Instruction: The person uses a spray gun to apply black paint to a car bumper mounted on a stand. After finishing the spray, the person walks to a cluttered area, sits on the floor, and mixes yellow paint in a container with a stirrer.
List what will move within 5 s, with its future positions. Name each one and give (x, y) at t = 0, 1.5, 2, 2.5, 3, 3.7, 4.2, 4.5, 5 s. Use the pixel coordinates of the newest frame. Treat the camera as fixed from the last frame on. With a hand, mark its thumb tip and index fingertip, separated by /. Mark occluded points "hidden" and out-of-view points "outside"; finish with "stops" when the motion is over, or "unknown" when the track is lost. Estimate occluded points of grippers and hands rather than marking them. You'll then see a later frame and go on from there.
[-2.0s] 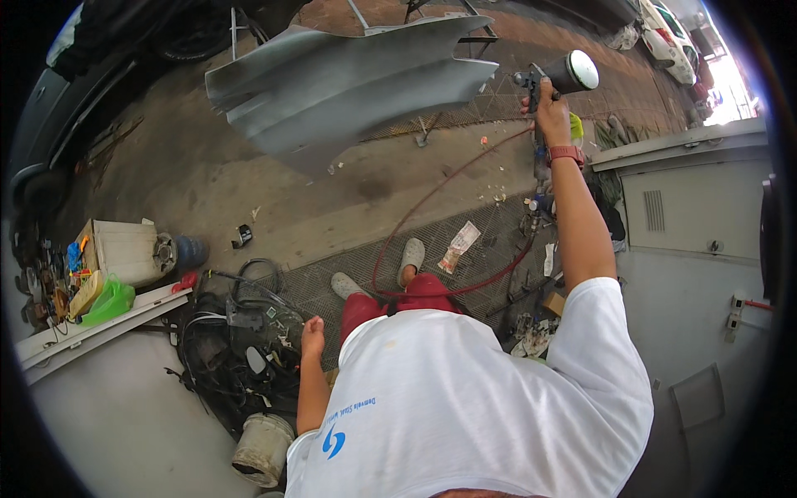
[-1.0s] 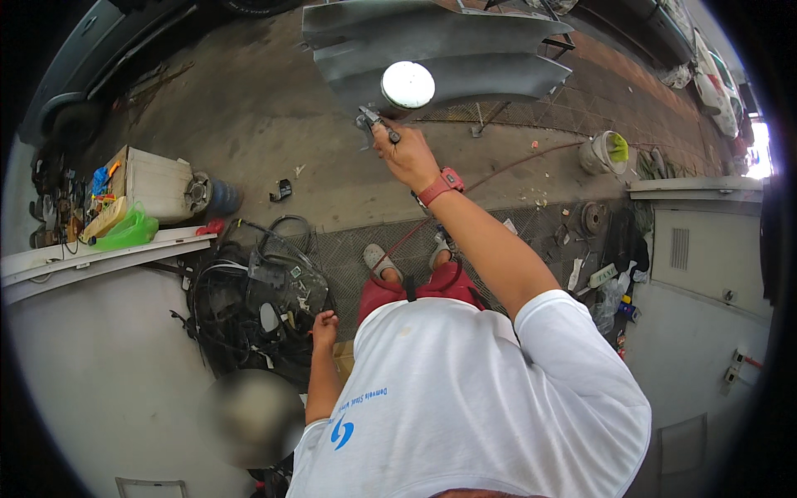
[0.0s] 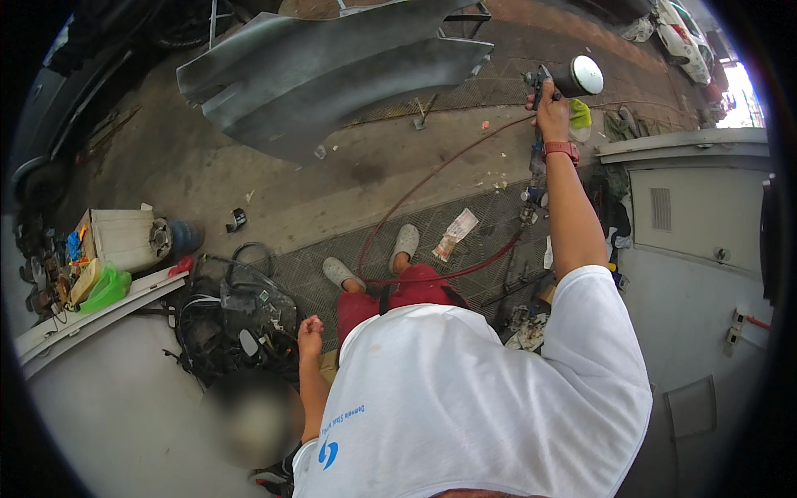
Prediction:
metal spray gun with paint cup: (559, 83) (479, 108) (521, 105) (348, 151) (319, 169) (323, 178) (333, 181) (342, 176) (320, 188)
red air hose: (371, 239) (312, 266) (334, 256) (294, 278) (290, 275) (292, 282) (301, 283) (306, 282) (303, 263)
left hand: (318, 319)/(317, 317) (303, 330)/(304, 329) (316, 332)/(317, 332) (311, 334)/(313, 332) (338, 341)/(333, 336) (379, 341)/(359, 330) (386, 335)/(364, 325) (386, 330)/(368, 323) (388, 332)/(371, 324)
right hand: (544, 77)/(533, 92) (466, 111)/(456, 129) (505, 103)/(496, 119) (331, 174)/(337, 157) (306, 190)/(316, 187) (311, 196)/(318, 193) (323, 198)/(325, 187) (331, 190)/(335, 178) (311, 204)/(314, 196)

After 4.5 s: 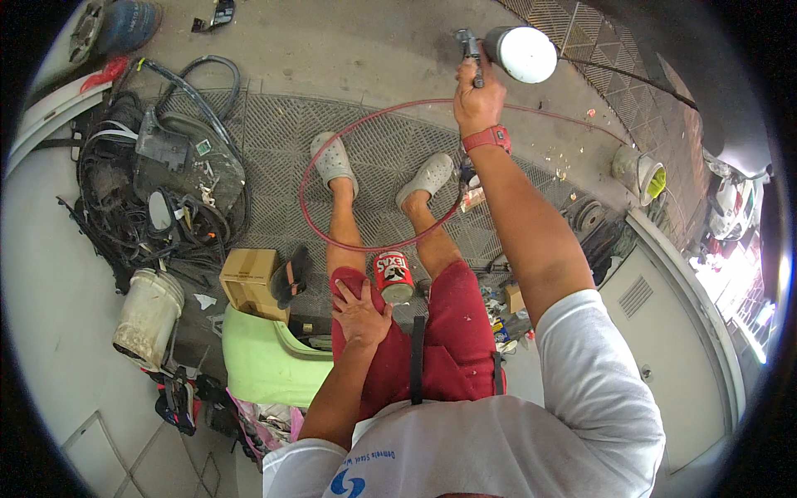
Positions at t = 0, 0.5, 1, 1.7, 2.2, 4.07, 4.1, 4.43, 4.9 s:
metal spray gun with paint cup: (498, 55) (418, 35) (502, 84) (686, 310) (719, 255) hidden hidden hidden hidden
red air hose: (303, 189) (301, 138) (313, 115) (406, 127) (632, 314) (533, 350) (517, 370) hidden (762, 253)
left hand: (389, 305)/(363, 279) (392, 308)/(367, 282) (386, 302)/(361, 273) (425, 294)/(411, 272) (501, 338)/(497, 317) (406, 424)/(386, 377) (398, 446)/(376, 397) unknown
right hand: (463, 59)/(474, 45) (383, 48)/(393, 38) (468, 84)/(486, 65) (690, 313)/(683, 274) (719, 263)/(708, 245) unknown

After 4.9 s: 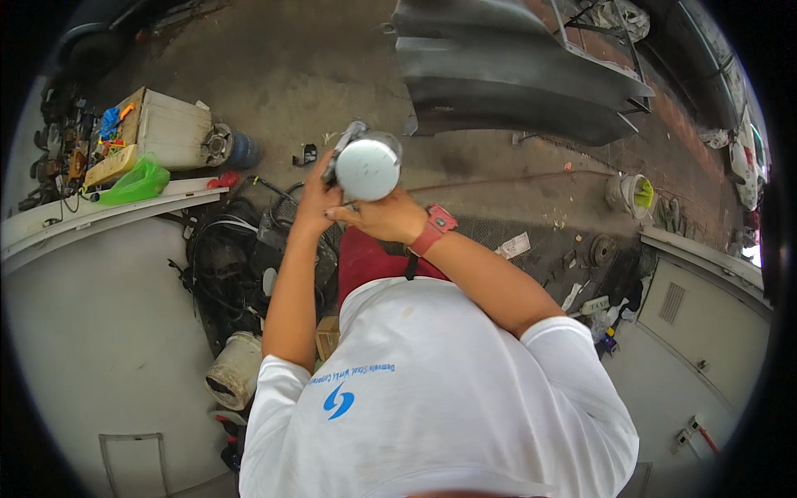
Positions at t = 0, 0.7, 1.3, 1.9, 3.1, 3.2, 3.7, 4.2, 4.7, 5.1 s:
metal spray gun with paint cup: (361, 164) (365, 113) (362, 109) (384, 119) (357, 78) (344, 68) (377, 92) (381, 95) (361, 81) (304, 29)
red air hose: (479, 182) (383, 151) (376, 134) (396, 161) (351, 115) (343, 112) (379, 137) (383, 135) (356, 121) (303, 84)
left hand: (343, 178)/(339, 151) (357, 115)/(360, 137) (355, 112)/(362, 126) (378, 122)/(378, 140) (348, 83)/(352, 98) (339, 74)/(346, 89) (369, 96)/(373, 116) (373, 98)/(376, 119) (351, 84)/(356, 106) (300, 37)/(315, 49)
right hand: (333, 220)/(347, 185) (403, 364)/(421, 360) (382, 323)/(396, 326) (373, 353)/(388, 361) (395, 322)/(412, 322) (394, 320)/(413, 321) (387, 330)/(405, 332) (382, 330)/(399, 333) (394, 320)/(412, 321) (404, 305)/(420, 303)

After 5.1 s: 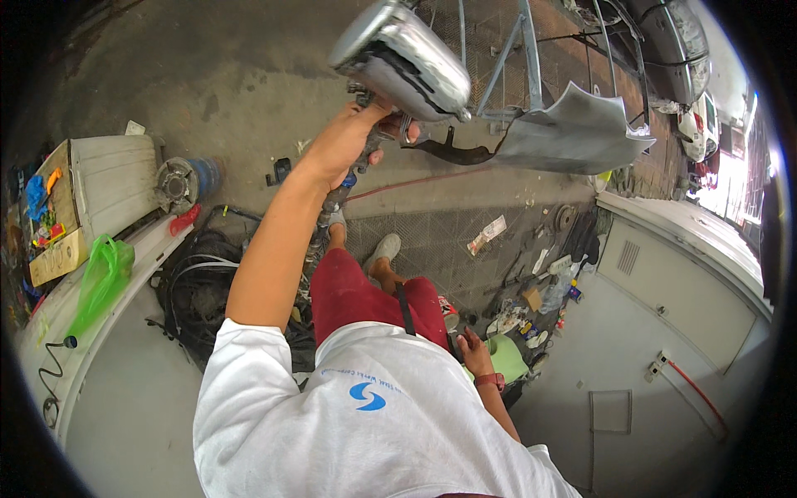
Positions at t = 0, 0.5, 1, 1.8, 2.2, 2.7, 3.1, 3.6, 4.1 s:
metal spray gun with paint cup: (394, 77) (401, 113) (542, 143) (711, 180) (685, 78) (701, 81) (728, 150) (707, 194) (711, 144)
red air hose: (411, 183) (442, 208) (551, 261) (540, 387) (546, 333) (512, 276) (513, 302) (524, 343) (543, 301)
left hand: (394, 95)/(410, 116) (393, 124)/(405, 146) (543, 167)/(513, 141) (402, 248)/(392, 234) (295, 290)/(284, 294) (299, 257)/(299, 257) (285, 261)/(285, 267) (291, 239)/(293, 244) (298, 274)/(301, 279)
right hand: (459, 338)/(466, 329) (456, 325)/(465, 314) (488, 302)/(517, 256) (706, 198)/(686, 173) (679, 91)/(658, 91) (690, 89)/(682, 93) (711, 163)/(698, 162) (698, 218)/(674, 212) (706, 152)/(692, 146)

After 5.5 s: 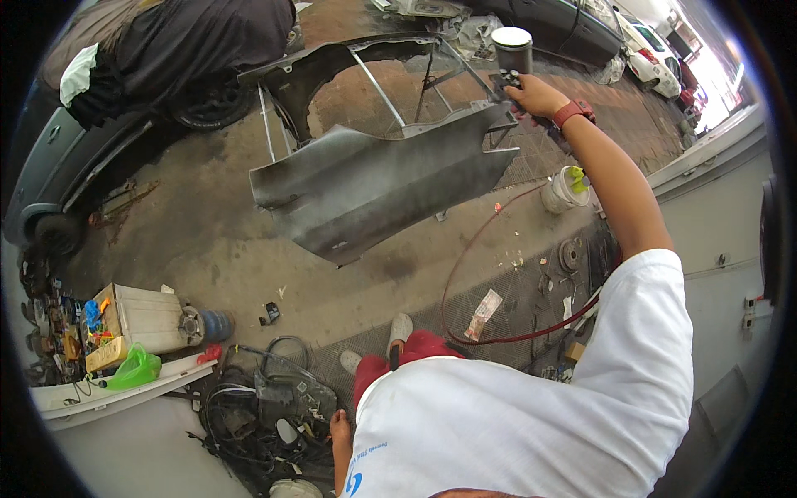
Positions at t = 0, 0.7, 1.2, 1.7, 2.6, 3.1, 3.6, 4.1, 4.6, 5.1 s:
metal spray gun with paint cup: (511, 66) (334, 111) (326, 136) (390, 152) (578, 107) (466, 167) (313, 230) (493, 176) (561, 170) (380, 240)
red air hose: (445, 311) (390, 349) (375, 368) (400, 346) (443, 295) (422, 324) (448, 281) (421, 318) (433, 306) (460, 274)
left hand: (343, 409)/(342, 411) (319, 413)/(322, 413) (319, 413)/(322, 412) (313, 407)/(316, 407) (325, 414)/(328, 417) (322, 408)/(323, 408) (312, 409)/(315, 411) (320, 401)/(324, 401) stops
right hand: (505, 90)/(508, 94) (319, 127)/(327, 142) (307, 145)/(325, 164) (376, 161)/(384, 183) (558, 105)/(559, 121) (453, 188)/(445, 199) (302, 261)/(311, 266) (476, 195)/(472, 206) (540, 176)/(534, 195) (366, 273)/(369, 257)

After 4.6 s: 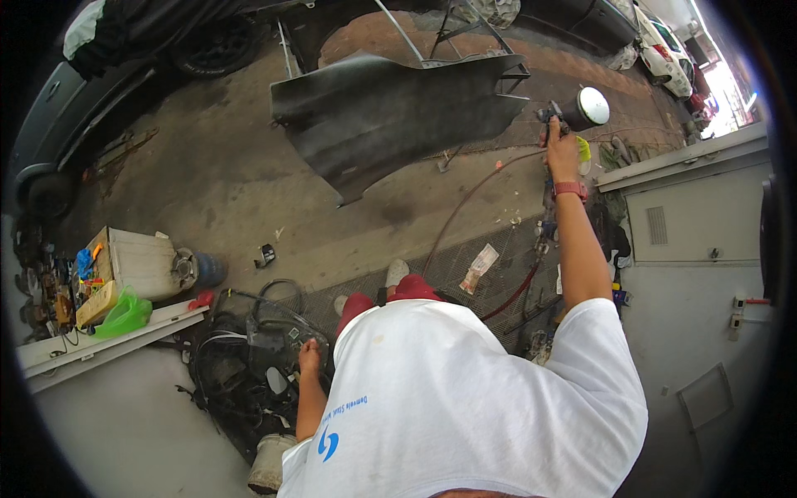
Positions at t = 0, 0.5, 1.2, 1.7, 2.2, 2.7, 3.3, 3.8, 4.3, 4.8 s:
metal spray gun with paint cup: (570, 115) (399, 150) (499, 142) (579, 129) (538, 148) (387, 192) (498, 173) (563, 153) (444, 206) (446, 205)
red air hose: (441, 234) (476, 188) (438, 237) (452, 226) (454, 228) (465, 210) (444, 237) (454, 227) (493, 177) (498, 172)
left hand: (314, 339)/(316, 341) (312, 343)/(314, 345) (312, 343)/(314, 346) (312, 334)/(312, 335) (318, 349)/(315, 350) (305, 335)/(304, 335) (314, 343)/(313, 345) (311, 331)/(307, 332) (312, 339)/(310, 340) (308, 357)/(306, 357)
right hand: (551, 116)/(544, 135) (384, 180)/(385, 170) (484, 162)/(480, 170) (565, 128)/(556, 143) (523, 158)/(515, 167) (374, 219)/(374, 196) (481, 188)/(477, 188) (549, 154)/(544, 164) (430, 227)/(433, 216) (422, 225)/(425, 210)

